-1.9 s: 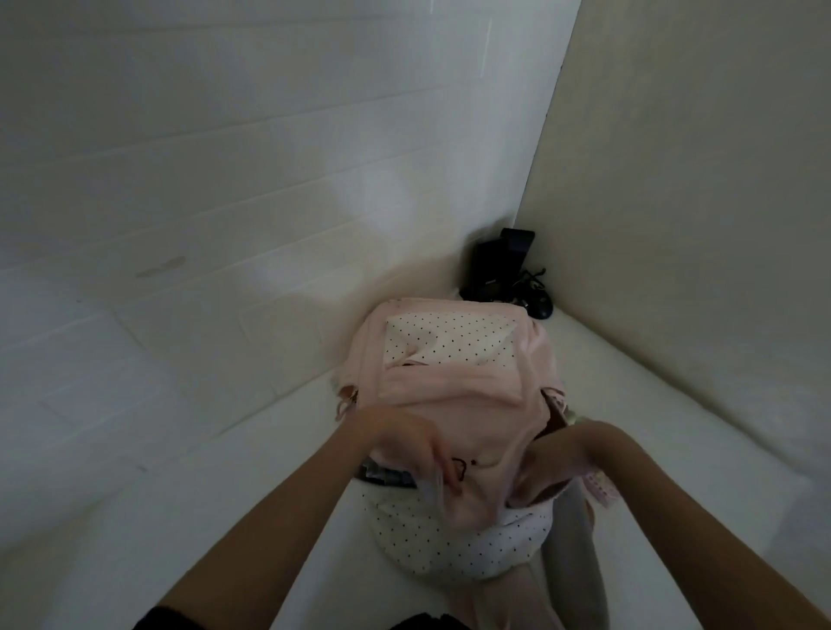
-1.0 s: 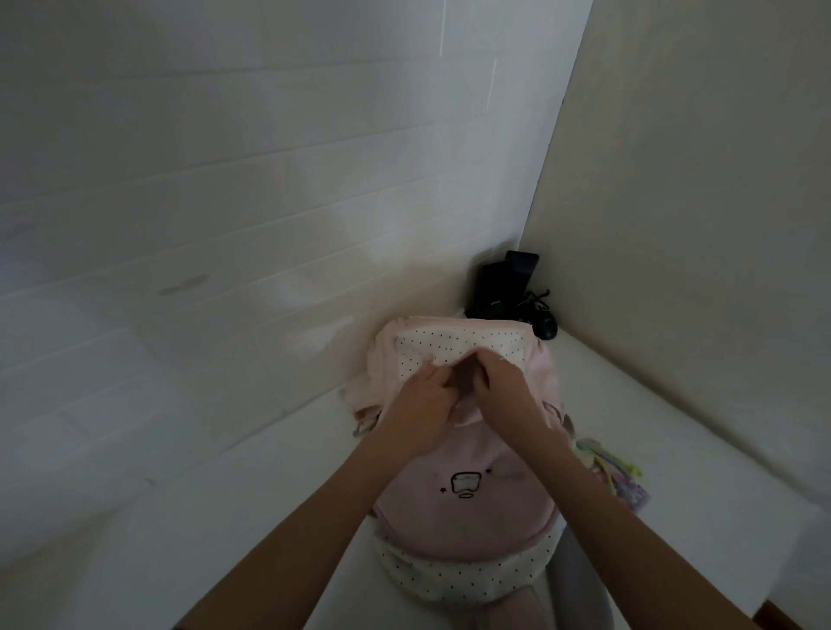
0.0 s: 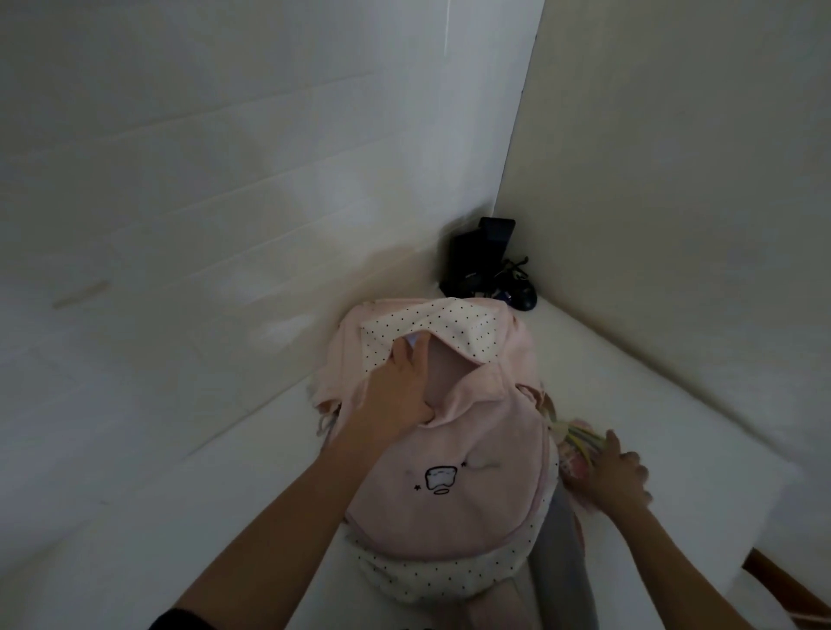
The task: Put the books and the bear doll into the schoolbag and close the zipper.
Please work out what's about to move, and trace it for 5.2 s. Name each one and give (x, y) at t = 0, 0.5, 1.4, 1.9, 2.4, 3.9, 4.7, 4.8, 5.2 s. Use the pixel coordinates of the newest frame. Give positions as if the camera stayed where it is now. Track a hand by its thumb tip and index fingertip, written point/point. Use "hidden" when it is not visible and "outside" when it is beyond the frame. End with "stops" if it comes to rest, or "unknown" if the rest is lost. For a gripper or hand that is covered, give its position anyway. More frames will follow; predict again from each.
pink and white polka-dot backpack: (439, 444) (435, 446) (435, 449) (431, 449) (431, 449) (432, 441) (431, 441) (436, 440) (431, 460)
small pink patterned booklet: (580, 464) (592, 479) (434, 374) (424, 377) (419, 378) hidden hidden hidden hidden
left hand: (423, 404)/(420, 334) (424, 404)/(420, 336) (424, 382)/(441, 328) (410, 372)/(422, 324) (367, 387)/(372, 355) (324, 407)/(325, 386) (291, 469)/(293, 481) (297, 488)/(299, 492) (323, 490)/(332, 507)
right hand: (554, 467)/(613, 437) (584, 469)/(616, 480) (474, 382)/(450, 365) (430, 392)/(441, 363) (462, 384)/(453, 367) (533, 409)/(532, 398) (385, 507)/(358, 476) (382, 482)/(355, 455) (326, 496)/(328, 481)

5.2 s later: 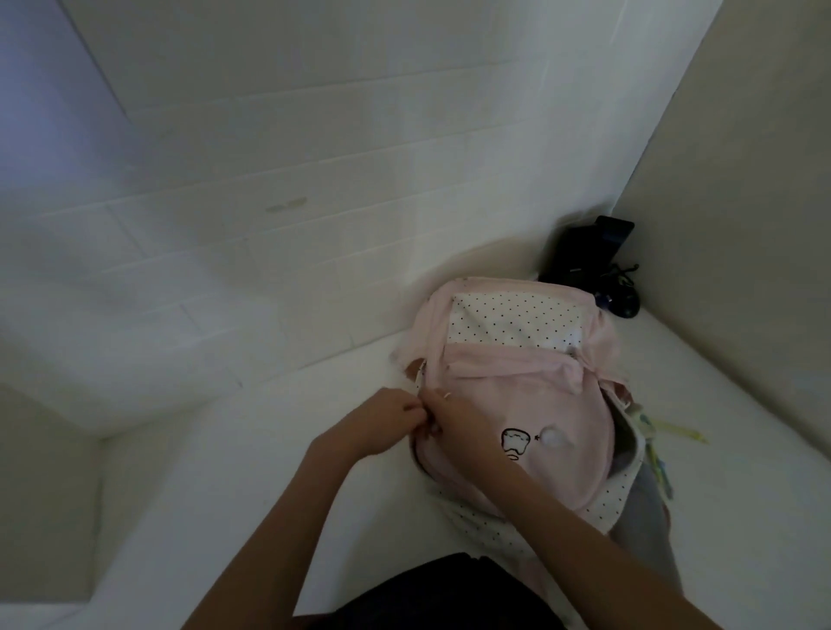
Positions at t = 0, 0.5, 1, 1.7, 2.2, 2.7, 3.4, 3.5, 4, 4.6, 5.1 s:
left hand: (420, 410)/(424, 427) (397, 381)/(415, 379) (461, 434)/(477, 423) (451, 447)/(462, 433) (468, 439)/(466, 436) (464, 437)/(458, 439) (562, 494)/(564, 448) (602, 480)/(586, 445) (572, 464)/(542, 467) (620, 446)/(599, 457) (610, 431)/(584, 434)
right hand: (424, 414)/(423, 407) (491, 444)/(474, 438) (530, 424)/(532, 431) (489, 487)/(487, 446) (494, 455)/(515, 459) (511, 404)/(509, 432) (649, 404)/(645, 428) (648, 414)/(641, 435) (657, 380)/(648, 401) (645, 364)/(640, 368) (612, 324)/(607, 327)

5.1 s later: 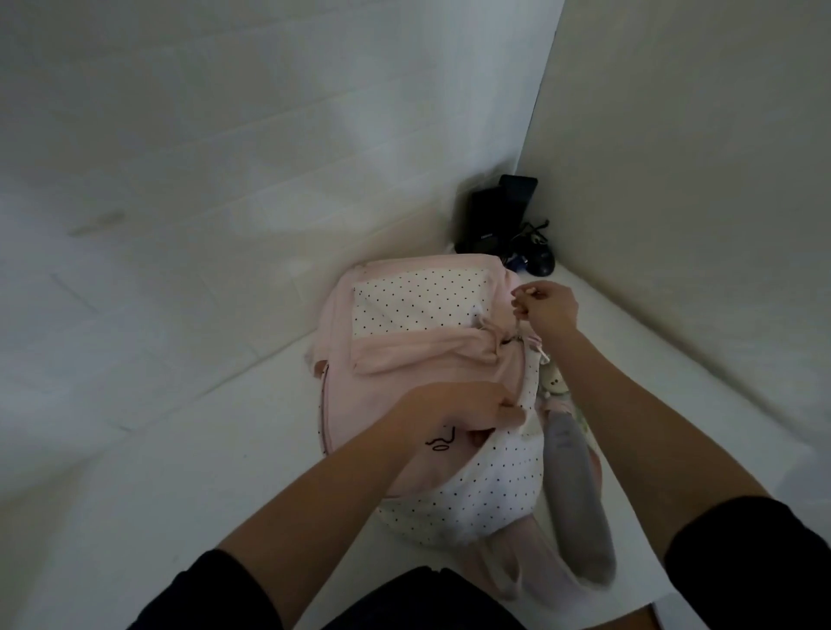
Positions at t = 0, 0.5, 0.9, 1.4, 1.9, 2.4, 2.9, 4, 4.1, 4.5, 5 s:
pink and white polka-dot backpack: (428, 390) (427, 393) (425, 393) (497, 351) (467, 343) (450, 339) (471, 275) (538, 282) (601, 273) (743, 287) (712, 285)
left hand: (524, 411)/(497, 422) (468, 508)/(452, 484) (458, 505)/(445, 487) (518, 190)/(530, 225) (445, 251)/(464, 274) (422, 281)/(406, 218) (416, 223)/(405, 212) (474, 197)/(459, 248) (547, 164)/(529, 209) (711, 198)/(680, 183) (710, 330)/(688, 285)
right hand: (522, 293)/(519, 295) (550, 387)/(569, 384) (564, 451)/(581, 422) (588, 326)/(645, 281) (577, 301)/(558, 267) (570, 307)/(534, 280) (603, 277)/(595, 268) (629, 283)/(622, 328) (693, 281)/(682, 330) outside (714, 318)/(708, 280)

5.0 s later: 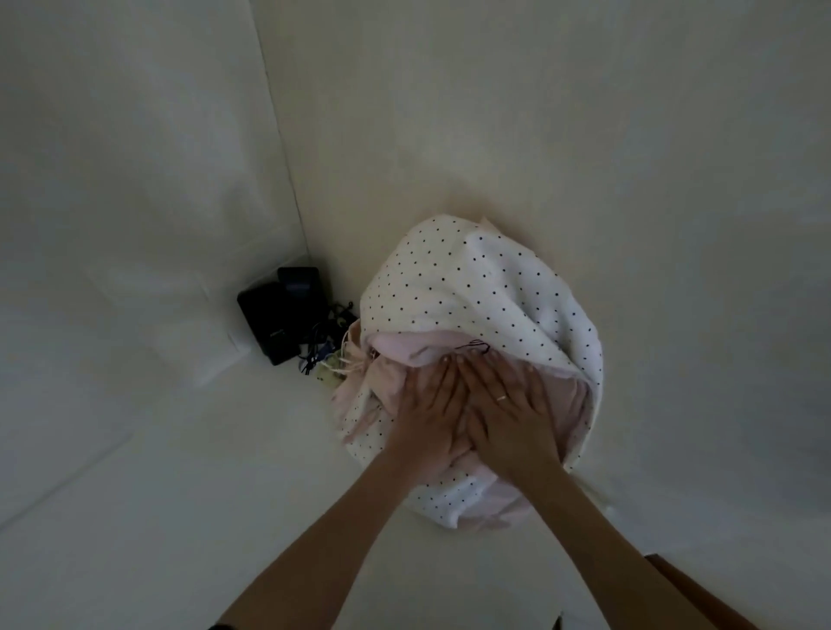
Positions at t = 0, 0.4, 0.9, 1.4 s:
left hand: (478, 420)/(459, 370) (464, 404)/(442, 348) (425, 355)/(417, 313) (442, 347)/(451, 302)
right hand: (476, 408)/(469, 365) (489, 398)/(487, 355) (507, 376)/(486, 339) (523, 361)/(498, 320)

